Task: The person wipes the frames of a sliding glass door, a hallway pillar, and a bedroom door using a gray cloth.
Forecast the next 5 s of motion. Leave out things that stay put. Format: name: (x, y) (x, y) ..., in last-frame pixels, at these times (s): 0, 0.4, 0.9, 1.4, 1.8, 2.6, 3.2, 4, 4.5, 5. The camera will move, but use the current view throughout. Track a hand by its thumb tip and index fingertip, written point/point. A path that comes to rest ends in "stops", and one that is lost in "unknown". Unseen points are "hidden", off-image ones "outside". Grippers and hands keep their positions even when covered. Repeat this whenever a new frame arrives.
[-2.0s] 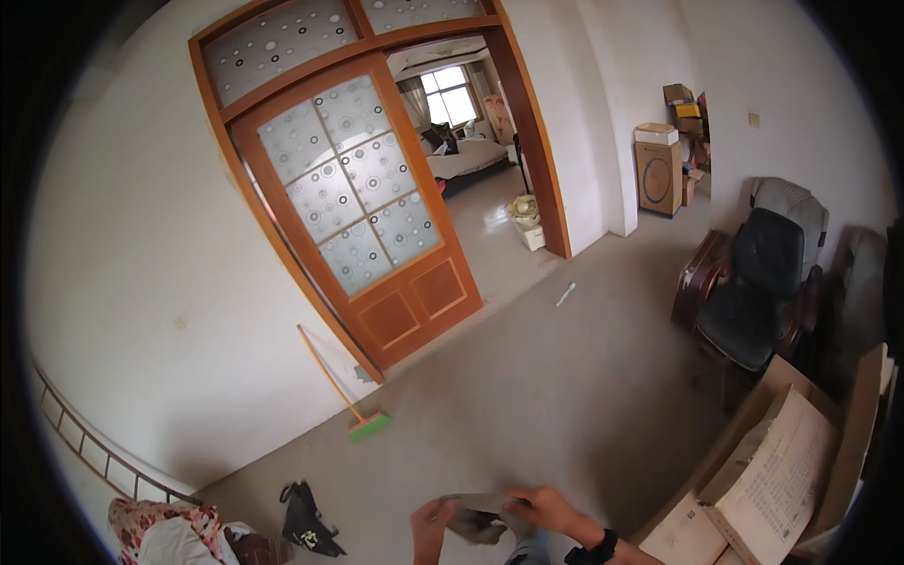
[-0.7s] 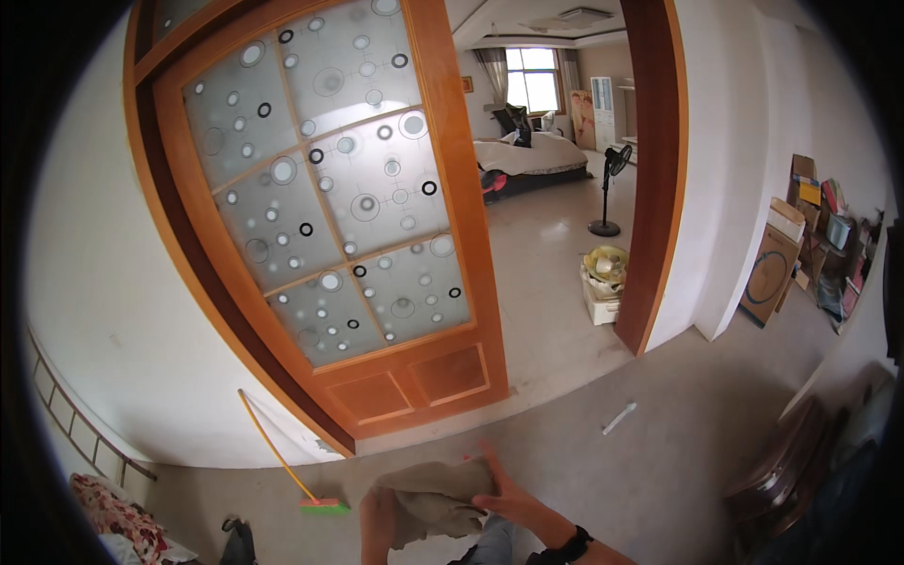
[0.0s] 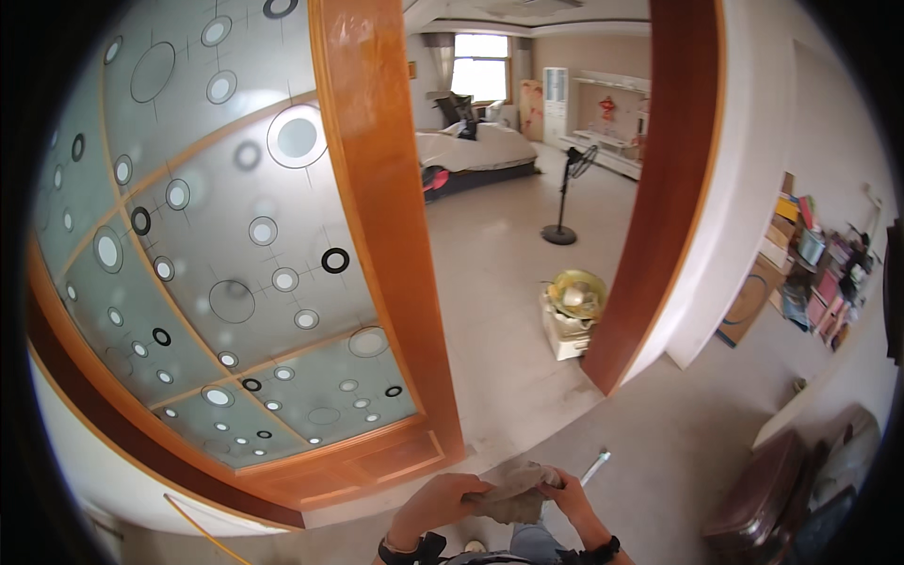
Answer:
gray cloth: (514, 494) (418, 298) (398, 285) (424, 362) (392, 208) (415, 335) (427, 255) (367, 158) (398, 236) (414, 342)
left hand: (475, 503)/(487, 486) (360, 346)/(368, 312) (360, 315)/(349, 307) (395, 376)/(388, 364) (373, 213)/(321, 197) (408, 345)/(382, 328) (431, 317)/(419, 296) (345, 181)/(317, 149) (388, 270)/(353, 248) (415, 375)/(394, 362)
right hand: (534, 486)/(536, 468) (461, 289)/(461, 263) (423, 250)/(421, 226) (463, 338)/(455, 323) (434, 177)/(440, 153) (435, 323)/(446, 299) (407, 247)/(386, 228) (399, 109)/(389, 75) (388, 201)/(358, 175) (430, 312)/(409, 305)

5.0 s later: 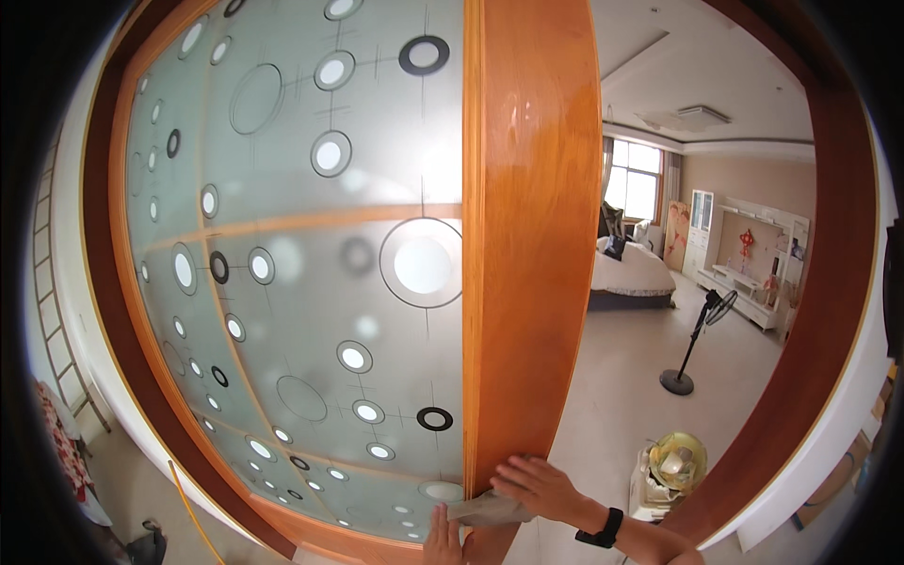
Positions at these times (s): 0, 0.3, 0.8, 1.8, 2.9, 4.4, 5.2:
gray cloth: (484, 510) (535, 431) (508, 486) (489, 503) (509, 489) (440, 443) (291, 485)
left hand: (470, 535)/(455, 516) (502, 461)/(475, 428) (481, 497)/(473, 479) (480, 500)/(444, 476) (499, 491)/(472, 473) (428, 487)/(419, 453) (331, 516)/(325, 516)
right hand: (515, 491)/(496, 479) (584, 381)/(595, 344) (542, 439)/(529, 420) (503, 493)/(529, 459) (531, 494)/(545, 485) (436, 441)/(464, 412) (291, 491)/(280, 467)

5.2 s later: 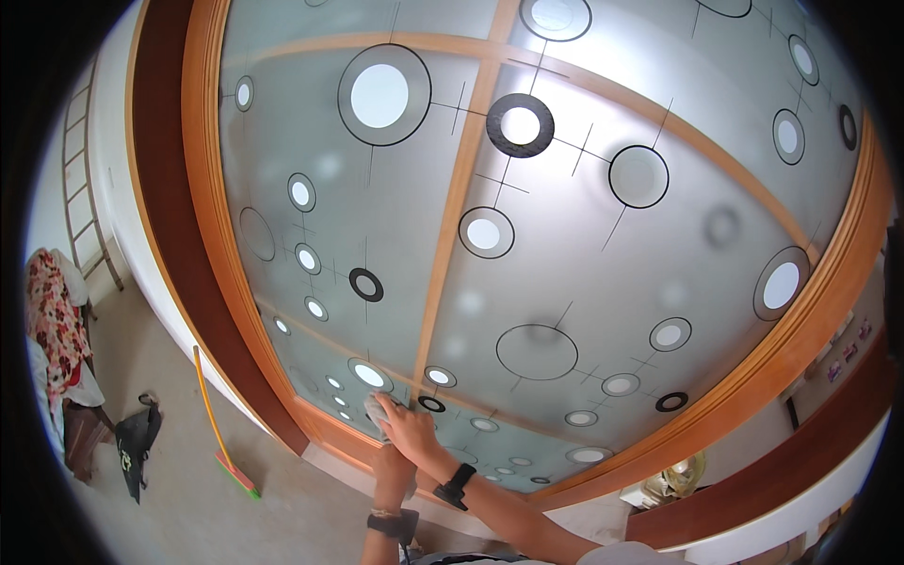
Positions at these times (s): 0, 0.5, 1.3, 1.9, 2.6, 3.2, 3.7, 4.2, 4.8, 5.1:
gray cloth: (381, 411) (501, 490) (660, 452) (615, 488) (610, 512) (678, 471) (732, 477) (757, 492) (833, 446) (781, 480)
left hand: (419, 451)/(408, 448) (504, 506)/(498, 502) (619, 463)/(636, 443) (579, 503)/(580, 484) (626, 507)/(632, 493) (685, 457)/(690, 448) (728, 460)/(733, 455) (758, 477)/(764, 475) (816, 437)/(828, 437) (772, 466)/(779, 469)
right hand: (385, 423)/(381, 394) (503, 486)/(498, 467) (669, 466)/(694, 447) (633, 486)/(649, 464) (601, 509)/(603, 497) (680, 481)/(667, 489) (731, 493)/(730, 499) (754, 512)/(752, 518) (831, 463)/(845, 453) (776, 495)/(789, 491)

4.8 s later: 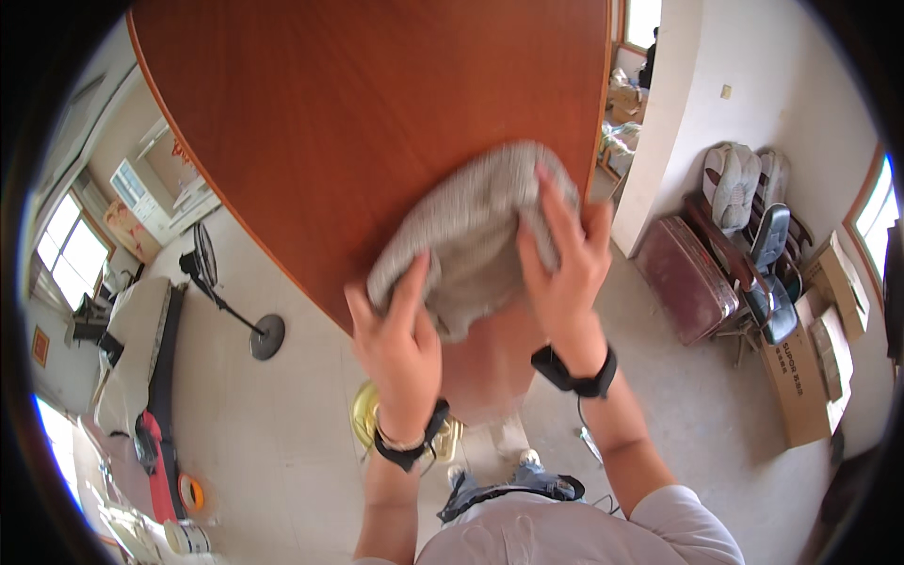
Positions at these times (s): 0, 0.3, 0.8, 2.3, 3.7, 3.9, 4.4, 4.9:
gray cloth: (473, 233) (482, 351) (432, 254) (403, 197) (439, 381) (439, 389) (380, 270) (453, 394)
left hand: (412, 316)/(428, 265) (448, 391)/(457, 368) (402, 381)/(404, 336) (384, 293)/(380, 249) (437, 387)/(412, 358) (440, 398)/(414, 371) (351, 244)/(256, 225) (435, 406)/(431, 393)
right hand: (531, 234)/(542, 179) (514, 354)/(517, 327) (479, 229)/(473, 164) (431, 139)/(491, 66) (469, 390)/(450, 374) (470, 396)/(448, 383) (420, 185)/(461, 76) (480, 399)/(480, 377)

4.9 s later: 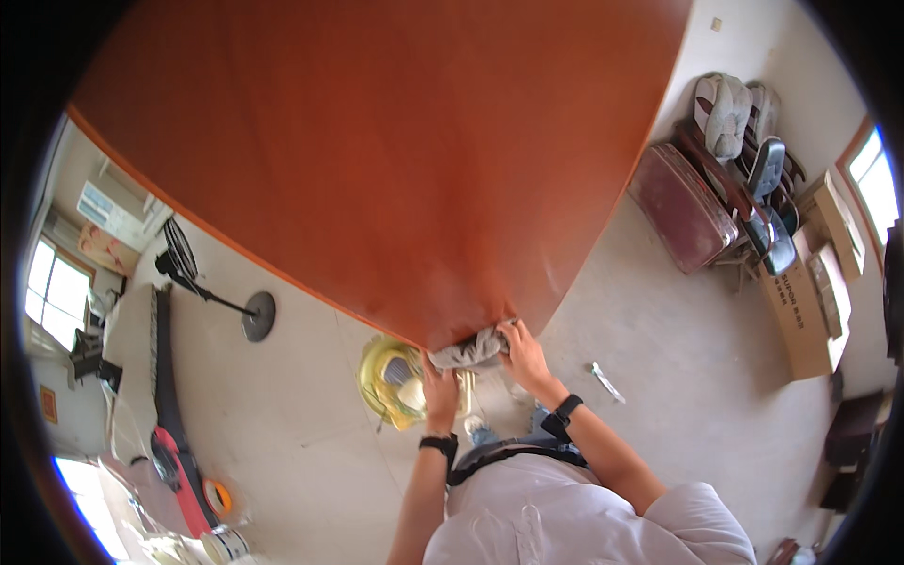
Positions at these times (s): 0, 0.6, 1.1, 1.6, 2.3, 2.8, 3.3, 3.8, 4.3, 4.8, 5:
gray cloth: (470, 350) (435, 127) (534, 278) (550, 214) (145, 81) hidden (472, 322) (450, 316) (444, 336) (453, 301) (540, 207)
left hand: (452, 366)/(445, 352) (410, 276)/(337, 255) (505, 326)/(501, 301) (502, 295)/(495, 241) (124, 194)/(89, 178) unknown
right hand: (501, 352)/(499, 328) (471, 167)/(597, 52) (569, 262)/(572, 236) (589, 179)/(644, 150) unknown

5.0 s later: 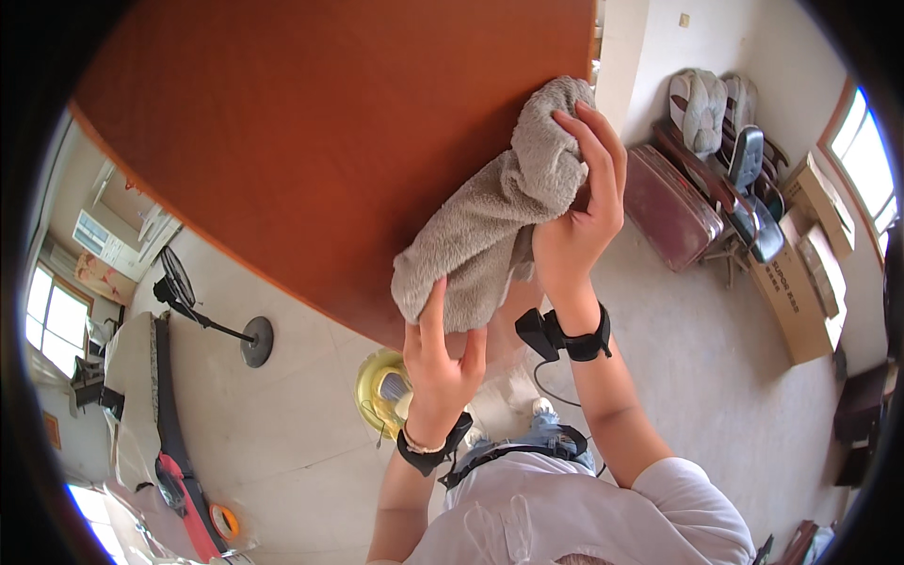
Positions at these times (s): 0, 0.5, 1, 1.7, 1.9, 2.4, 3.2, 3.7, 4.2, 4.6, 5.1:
gray cloth: (492, 212) (515, 324) (465, 356) (460, 364) (498, 349) (498, 230) (359, 291) (429, 321) (433, 334) (440, 312) (356, 427)
left hand: (468, 325)/(443, 279) (494, 355)/(502, 342) (447, 382)/(455, 364) (457, 383)/(466, 367) (489, 368)/(502, 353) (412, 321)/(434, 276) (376, 340)/(316, 303) (429, 332)/(395, 317) (420, 350)/(395, 347) (421, 331)/(395, 328) (354, 453)/(353, 450)
right hand: (540, 165)/(560, 123) (526, 311)/(526, 304) (473, 363)/(471, 360) (469, 365)/(462, 368) (507, 354)/(500, 350) (544, 208)/(561, 189) (466, 301)/(438, 303) (479, 326)/(474, 329) (470, 322)/(465, 320) (466, 302)/(463, 286) (368, 420)/(365, 412)

